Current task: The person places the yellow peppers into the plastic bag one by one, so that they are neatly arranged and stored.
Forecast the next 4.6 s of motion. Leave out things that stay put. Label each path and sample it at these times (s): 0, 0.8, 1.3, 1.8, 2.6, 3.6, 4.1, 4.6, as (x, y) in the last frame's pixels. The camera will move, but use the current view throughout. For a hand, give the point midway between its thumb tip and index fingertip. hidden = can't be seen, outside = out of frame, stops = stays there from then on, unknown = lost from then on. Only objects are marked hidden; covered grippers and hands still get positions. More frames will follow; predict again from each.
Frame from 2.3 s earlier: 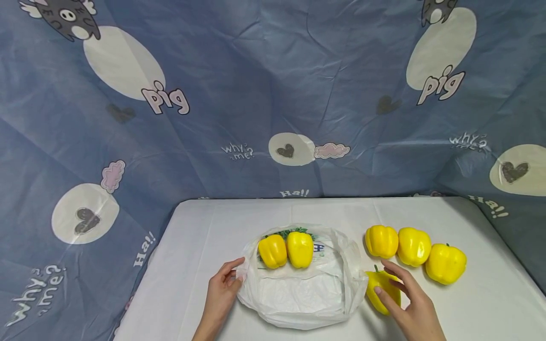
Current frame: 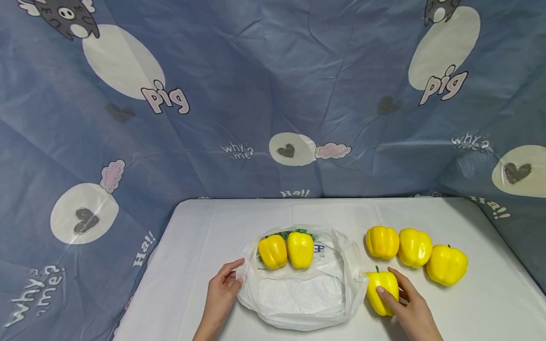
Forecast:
yellow bell pepper: (382, 292) (391, 288) (388, 280) (380, 271) (364, 255) (333, 250) (328, 250) (328, 252)
right hand: (376, 275) (390, 272) (387, 266) (381, 256) (361, 245) (331, 241) (324, 240) (324, 242)

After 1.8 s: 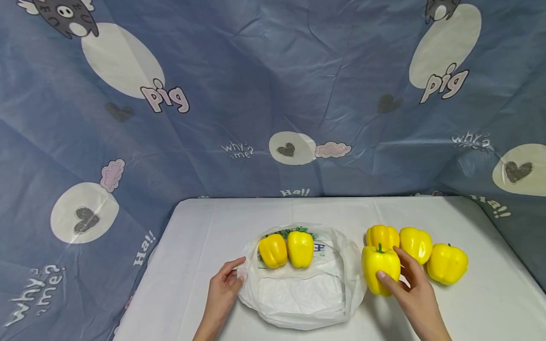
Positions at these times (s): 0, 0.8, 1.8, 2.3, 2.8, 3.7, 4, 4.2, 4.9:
yellow bell pepper: (381, 270) (364, 255) (334, 249) (328, 249) stops
right hand: (381, 255) (361, 244) (331, 241) (324, 239) (324, 241) stops

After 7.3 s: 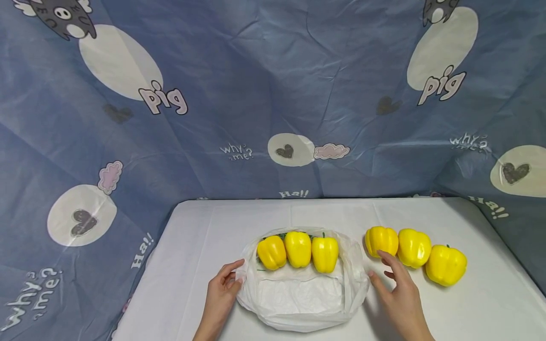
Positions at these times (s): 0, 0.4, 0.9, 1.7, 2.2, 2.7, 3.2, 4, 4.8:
right hand: (369, 262) (386, 265) (407, 268) (433, 267) (445, 260) (450, 253) (449, 257) (454, 264) (458, 268)

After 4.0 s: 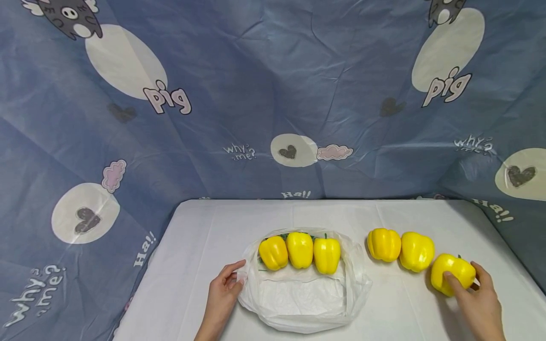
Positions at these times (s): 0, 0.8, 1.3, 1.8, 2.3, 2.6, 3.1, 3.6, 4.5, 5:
yellow bell pepper: (452, 275) (454, 277) (439, 272) (418, 267) (398, 266) (385, 266) (367, 268) (354, 271) (330, 277) (318, 282)
right hand: (457, 268) (461, 271) (443, 265) (418, 260) (399, 260) (386, 261) (367, 263) (351, 264) (326, 267) (314, 272)

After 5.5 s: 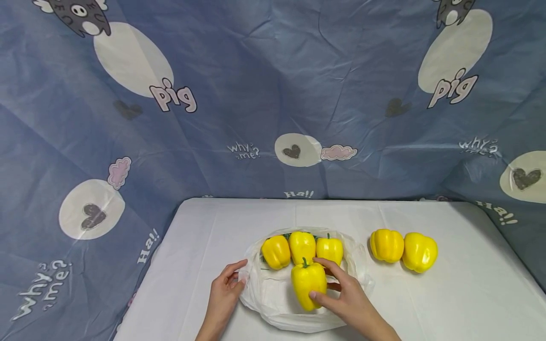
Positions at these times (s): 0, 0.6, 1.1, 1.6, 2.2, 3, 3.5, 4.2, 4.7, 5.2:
yellow bell pepper: (309, 285) (299, 286) (292, 287) (286, 289) (280, 292) (274, 292) stops
right hand: (304, 275) (294, 276) (287, 279) (281, 279) (275, 281) (270, 282) (279, 277) (293, 272) (307, 269) (322, 264)

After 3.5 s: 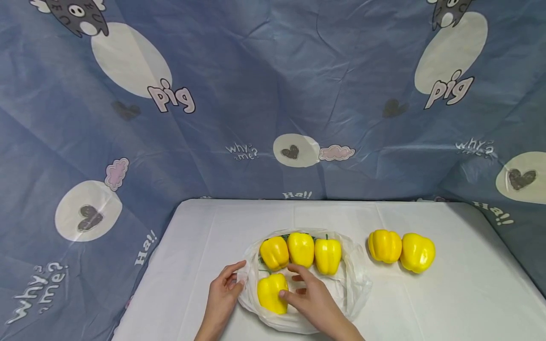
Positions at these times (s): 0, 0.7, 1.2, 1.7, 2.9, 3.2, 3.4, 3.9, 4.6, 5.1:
right hand: (278, 278) (291, 273) (305, 270) (320, 265) (358, 257) (367, 258) (372, 259) (387, 257) (403, 250) (410, 246)

